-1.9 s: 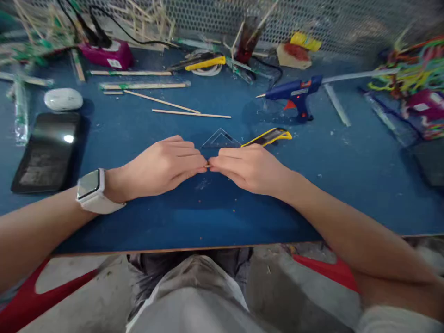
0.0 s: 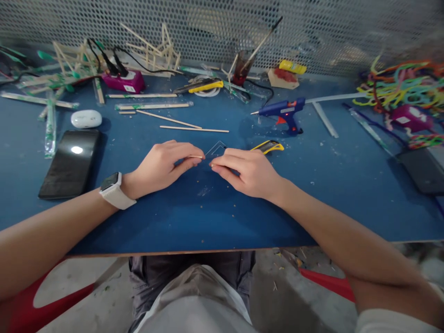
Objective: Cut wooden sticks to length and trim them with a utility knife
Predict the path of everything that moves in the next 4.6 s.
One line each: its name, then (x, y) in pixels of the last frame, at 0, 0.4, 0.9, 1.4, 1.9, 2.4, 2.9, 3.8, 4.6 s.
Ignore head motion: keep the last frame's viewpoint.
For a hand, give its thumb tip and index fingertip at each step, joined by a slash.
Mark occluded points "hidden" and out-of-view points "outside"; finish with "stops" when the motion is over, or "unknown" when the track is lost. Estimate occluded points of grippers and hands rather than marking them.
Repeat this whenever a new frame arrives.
yellow and black utility knife: (268, 147) (268, 147) (268, 147) (238, 156) (240, 154) (224, 133) (208, 134) (206, 149) (198, 161)
short wooden stick piece: (198, 157) hidden hidden hidden hidden (188, 127) (202, 131) (203, 134) hidden
medium-length wooden stick: (212, 165) (212, 154) (213, 144) (213, 135) stops
left hand: (198, 157)/(203, 159) (197, 160)/(199, 161) (195, 148)/(192, 137) (187, 145)/(183, 134) (189, 138)/(185, 125) (194, 130)/(190, 117) (206, 137)/(204, 127) (209, 145)/(210, 136) (206, 156)/(192, 161)
right hand: (213, 168)/(208, 167) (206, 170)/(209, 162) (217, 137)/(207, 138) (229, 148)/(225, 146) (249, 158)/(238, 156) (214, 131)/(211, 129) (213, 130)/(206, 137) (205, 145)/(208, 152) (198, 154)/(213, 162)

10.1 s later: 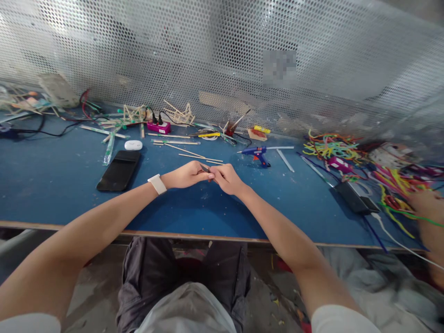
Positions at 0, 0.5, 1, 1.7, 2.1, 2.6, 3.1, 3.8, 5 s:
right hand: (210, 168)/(211, 183) (209, 169)/(215, 182) (209, 170)/(217, 182) (207, 173)/(220, 183) (207, 174)/(218, 184) (206, 176)/(219, 185) (207, 174)/(215, 187) stops

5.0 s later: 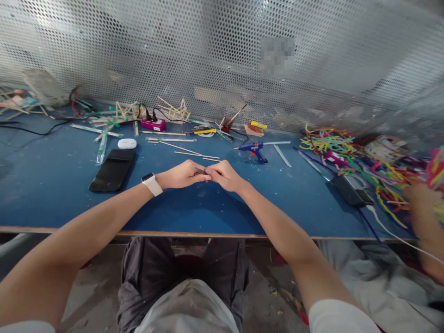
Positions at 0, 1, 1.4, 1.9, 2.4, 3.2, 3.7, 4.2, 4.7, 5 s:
yellow and black utility knife: (204, 172) (202, 172) (214, 163) (214, 166) (213, 165) (211, 166) (210, 167) (214, 163) (221, 160) (220, 160)
short wooden stick piece: hidden hidden (205, 168) (201, 167) (199, 166) (199, 166) (199, 167) (198, 158) hidden hidden
left hand: (213, 178)/(207, 183) (210, 179)/(202, 184) (207, 175)/(191, 177) (204, 172)/(193, 174) (199, 169)/(194, 174) (196, 170)/(194, 171) (197, 172)/(194, 174) (193, 160)/(191, 165) (170, 149)/(172, 152) (167, 153)/(162, 143)
right hand: (204, 171)/(211, 182) (202, 172)/(209, 183) (206, 166)/(207, 172) (200, 165)/(202, 167) (201, 165)/(202, 166) (203, 166)/(202, 166) (203, 167)/(201, 166) (205, 162)/(207, 165) (210, 153)/(215, 164) (208, 154)/(215, 166)

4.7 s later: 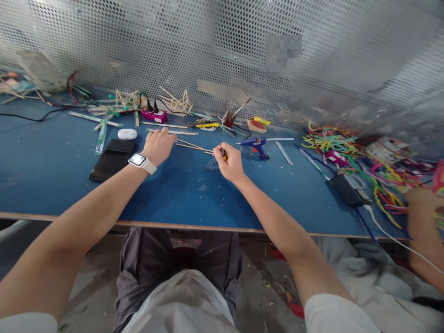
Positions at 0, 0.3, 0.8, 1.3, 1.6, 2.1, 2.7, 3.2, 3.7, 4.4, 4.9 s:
yellow and black utility knife: (223, 154) (222, 154) (221, 155) (223, 154) (226, 151) (224, 152) (221, 154) (221, 157) (221, 162) (221, 168) (215, 180)
medium-length wooden stick: (210, 153) (210, 153) (210, 153) (210, 153) (210, 153) (210, 153) (206, 158) (202, 157) (202, 158) (201, 164) (201, 176)
clear plastic triangle ruler: (212, 165) (212, 165) (212, 165) (212, 165) (212, 165) (212, 165) (212, 165) (212, 165) (212, 173) (207, 173) (202, 183)
left hand: (171, 141)/(173, 145) (169, 145)/(163, 135) (159, 140)/(152, 131) (157, 138)/(150, 128) (158, 137)/(150, 130) (193, 155)/(196, 151) (202, 153)/(201, 153) (192, 155)/(192, 155) (193, 158)/(194, 159) (195, 165)/(196, 167) (195, 176)/(197, 178)
right hand: (213, 146)/(217, 158) (211, 147)/(217, 160) (210, 149)/(218, 161) (211, 149)/(218, 158) (219, 153)/(219, 155) (217, 155)/(219, 158) (211, 155)/(214, 159) (215, 162)/(214, 163) (212, 169)/(214, 167) (210, 180)/(212, 180) (207, 194)/(210, 194)

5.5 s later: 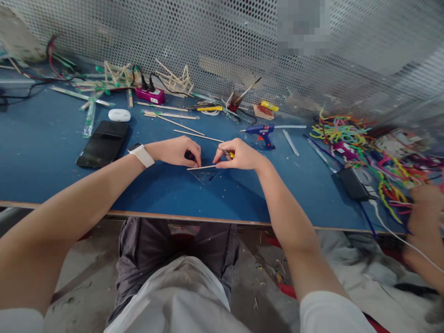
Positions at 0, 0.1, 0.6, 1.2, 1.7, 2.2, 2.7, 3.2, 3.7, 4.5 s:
yellow and black utility knife: (230, 154) (230, 154) (223, 157) (235, 157) (230, 163) stops
medium-length wooden stick: (202, 167) (203, 168) (204, 170) (212, 170) (208, 171) (206, 170) stops
left hand: (197, 166)/(199, 170) (198, 167)/(199, 171) (200, 169)/(200, 171) stops
right hand: (214, 168)/(214, 166) (216, 166)/(215, 164) (215, 169)/(218, 168) (222, 169)/(222, 166) (218, 174)/(219, 172) stops

